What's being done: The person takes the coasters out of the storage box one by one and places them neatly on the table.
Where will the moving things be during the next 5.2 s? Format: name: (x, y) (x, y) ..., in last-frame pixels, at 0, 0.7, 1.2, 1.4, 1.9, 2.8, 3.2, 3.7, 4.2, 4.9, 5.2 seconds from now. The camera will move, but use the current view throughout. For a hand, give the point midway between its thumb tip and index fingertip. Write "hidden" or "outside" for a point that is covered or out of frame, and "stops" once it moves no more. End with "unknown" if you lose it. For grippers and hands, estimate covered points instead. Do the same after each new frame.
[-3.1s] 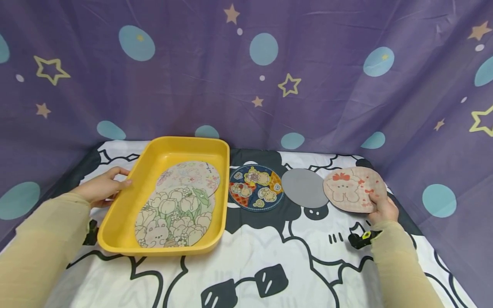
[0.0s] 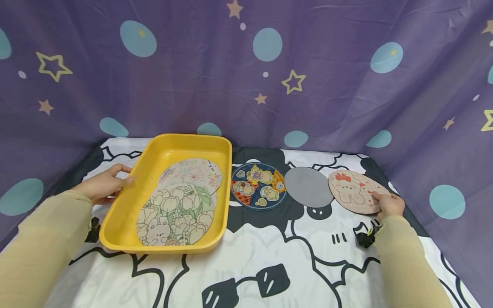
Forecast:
right hand: (367, 192) (381, 193) (384, 187) (381, 184) (372, 177) (361, 172) (354, 169) (348, 167) (342, 166) (329, 164) (324, 164)

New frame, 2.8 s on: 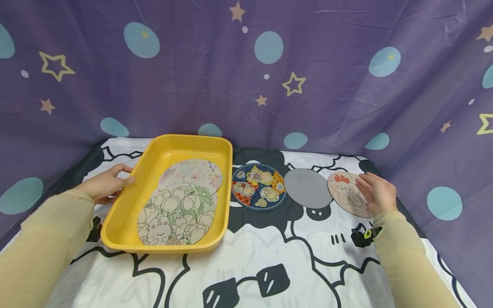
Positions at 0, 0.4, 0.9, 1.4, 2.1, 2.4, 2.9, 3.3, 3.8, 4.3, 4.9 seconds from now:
right hand: (359, 173) (353, 170) (347, 168) (341, 167) (329, 165) (324, 165) (314, 163) (305, 163) (294, 162) (284, 162) (274, 160)

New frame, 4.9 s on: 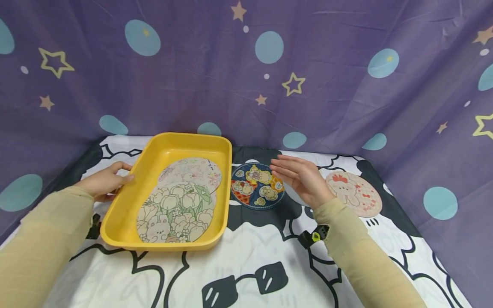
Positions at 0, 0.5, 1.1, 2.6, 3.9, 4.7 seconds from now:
right hand: (273, 159) (265, 158) (250, 155) (215, 155) (194, 152) (186, 153)

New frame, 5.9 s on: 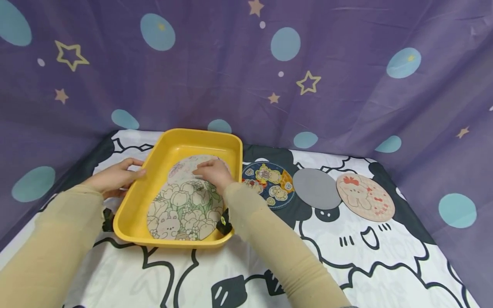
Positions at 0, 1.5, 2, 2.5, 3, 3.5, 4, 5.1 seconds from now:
green tulip and bunny coaster: (185, 212) (185, 212) (184, 211) (186, 210) (185, 209) (184, 211) (184, 210) (194, 172)
right hand: (189, 170) (186, 182) (188, 185) (188, 185) (188, 186) (183, 190) (180, 189) (204, 157)

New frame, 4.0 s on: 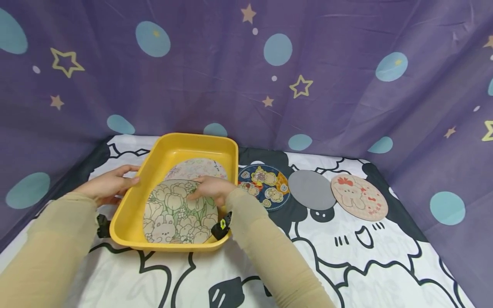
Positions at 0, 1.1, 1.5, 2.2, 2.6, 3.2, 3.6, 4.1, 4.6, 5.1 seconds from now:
green tulip and bunny coaster: (181, 213) (190, 174) (198, 171) (216, 177) (227, 185) (240, 194) (247, 199) (255, 203) (268, 207) (277, 213)
right hand: (177, 192) (200, 160) (211, 158) (232, 168) (242, 175) (256, 185) (263, 190) (271, 192) (282, 198) (291, 203)

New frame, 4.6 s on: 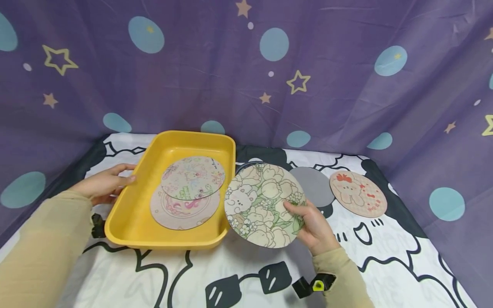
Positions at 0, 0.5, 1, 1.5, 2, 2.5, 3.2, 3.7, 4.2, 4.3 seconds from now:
green tulip and bunny coaster: (265, 205) (274, 211) (276, 215) (272, 223) (266, 232) (263, 237) (262, 241) stops
right hand: (280, 195) (288, 200) (289, 204) (284, 211) (277, 217) (272, 219) (270, 221) (273, 223) (281, 222) (283, 222)

